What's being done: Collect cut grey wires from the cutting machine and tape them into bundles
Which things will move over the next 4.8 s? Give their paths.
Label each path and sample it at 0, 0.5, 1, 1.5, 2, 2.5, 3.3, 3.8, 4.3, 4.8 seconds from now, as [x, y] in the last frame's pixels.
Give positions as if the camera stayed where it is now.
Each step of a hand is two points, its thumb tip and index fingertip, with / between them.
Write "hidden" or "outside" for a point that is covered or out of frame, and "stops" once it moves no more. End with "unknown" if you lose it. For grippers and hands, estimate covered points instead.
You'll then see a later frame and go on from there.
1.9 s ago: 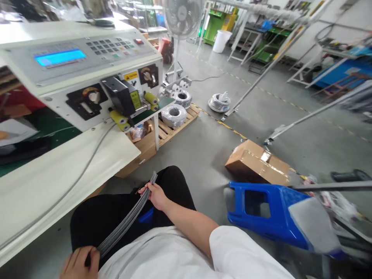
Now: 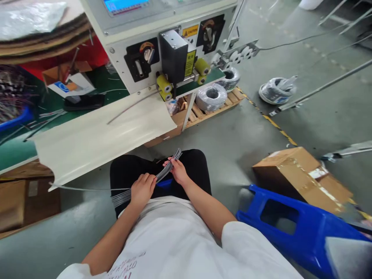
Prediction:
single cut grey wire: [119, 189] [130, 184] hidden hidden hidden hidden hidden hidden hidden hidden
single cut grey wire: [131, 105] [131, 105] [131, 105] [131, 105] [121, 151] [125, 188] [111, 193] hidden hidden hidden
left hand: [156, 180]/[156, 180] [135, 186]/[136, 180] unknown

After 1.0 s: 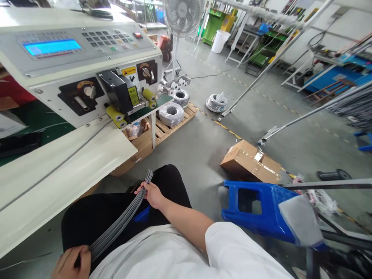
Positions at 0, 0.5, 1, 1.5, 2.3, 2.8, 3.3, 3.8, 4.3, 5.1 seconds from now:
single cut grey wire: [55, 170] [55, 170] [48, 205] [77, 248] [56, 265] hidden hidden hidden hidden hidden
single cut grey wire: hidden hidden hidden hidden [46, 189] [46, 189] [46, 189] [46, 189] [46, 209] [64, 252]

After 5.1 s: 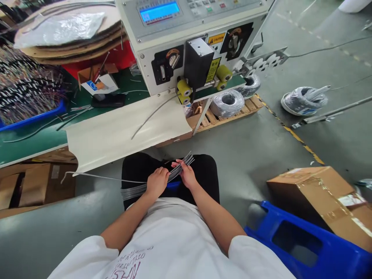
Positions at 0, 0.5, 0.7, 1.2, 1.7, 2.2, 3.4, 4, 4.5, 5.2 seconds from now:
bundle of cut grey wires: [163, 180] [162, 180] [159, 185] [156, 184] [159, 184] [159, 183] [162, 183] [165, 182] [157, 185] [156, 185]
single cut grey wire: [152, 113] [152, 113] [152, 113] [152, 113] [141, 148] [137, 152] hidden hidden hidden hidden
single cut grey wire: hidden hidden hidden hidden hidden hidden [117, 139] [117, 139] [109, 135] [133, 163]
left hand: [169, 173]/[167, 175] [165, 176]/[163, 177] [144, 180]/[141, 178] [131, 187]/[132, 187] [149, 154]/[144, 140] [144, 149]/[143, 149] [158, 183]/[160, 178] [162, 174]/[166, 167] [146, 131]/[140, 116] [142, 162]/[142, 159]

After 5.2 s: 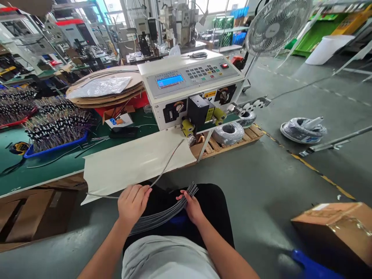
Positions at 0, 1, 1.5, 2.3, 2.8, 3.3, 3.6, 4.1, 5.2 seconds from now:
bundle of cut grey wires: [160, 219] [163, 217] [162, 218] [162, 218] [162, 217] [159, 217] [169, 212] [168, 212] [165, 218]
single cut grey wire: [139, 192] [121, 226] hidden hidden hidden hidden hidden hidden hidden
single cut grey wire: hidden [154, 156] [154, 156] [154, 156] [135, 165] [138, 187] [140, 212] [135, 210] hidden
left hand: [149, 191]/[149, 188] [158, 221]/[157, 223] [137, 219]/[139, 215] [155, 175]/[155, 167] [157, 161]/[150, 150] [144, 188]/[143, 186] [169, 207]/[168, 208] [168, 209]/[166, 208] [146, 217]/[149, 214]

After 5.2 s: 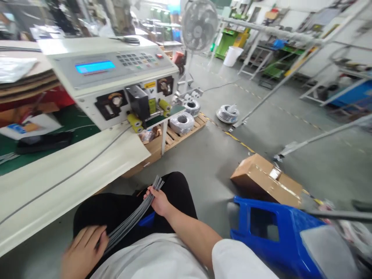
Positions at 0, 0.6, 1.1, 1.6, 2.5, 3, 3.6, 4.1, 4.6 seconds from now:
bundle of cut grey wires: [128, 225] [138, 217] [137, 218] [141, 212] [130, 220] [130, 217] [127, 223] [127, 222] [131, 218]
single cut grey wire: [70, 176] [92, 177] hidden hidden hidden hidden hidden hidden hidden
single cut grey wire: hidden hidden hidden [66, 177] [66, 177] [66, 177] [62, 182] [89, 225] [71, 245]
left hand: [103, 235]/[108, 229] [109, 169]/[93, 153] unknown

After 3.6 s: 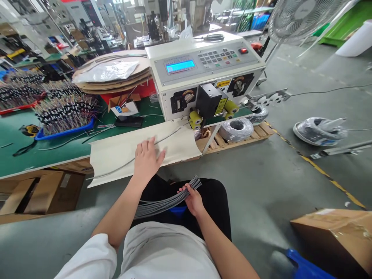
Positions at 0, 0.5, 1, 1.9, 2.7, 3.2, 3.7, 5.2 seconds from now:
single cut grey wire: [141, 155] [146, 193] [131, 200] hidden hidden hidden hidden hidden
single cut grey wire: hidden hidden [163, 129] [163, 129] [145, 154] [135, 173] [126, 207] hidden
left hand: [164, 152]/[155, 138] [162, 188]/[161, 188] [170, 200]/[168, 202] [139, 202]/[138, 205] [169, 156]/[161, 140] [149, 176]/[148, 169] [157, 208]/[159, 204] [141, 204]/[140, 206]

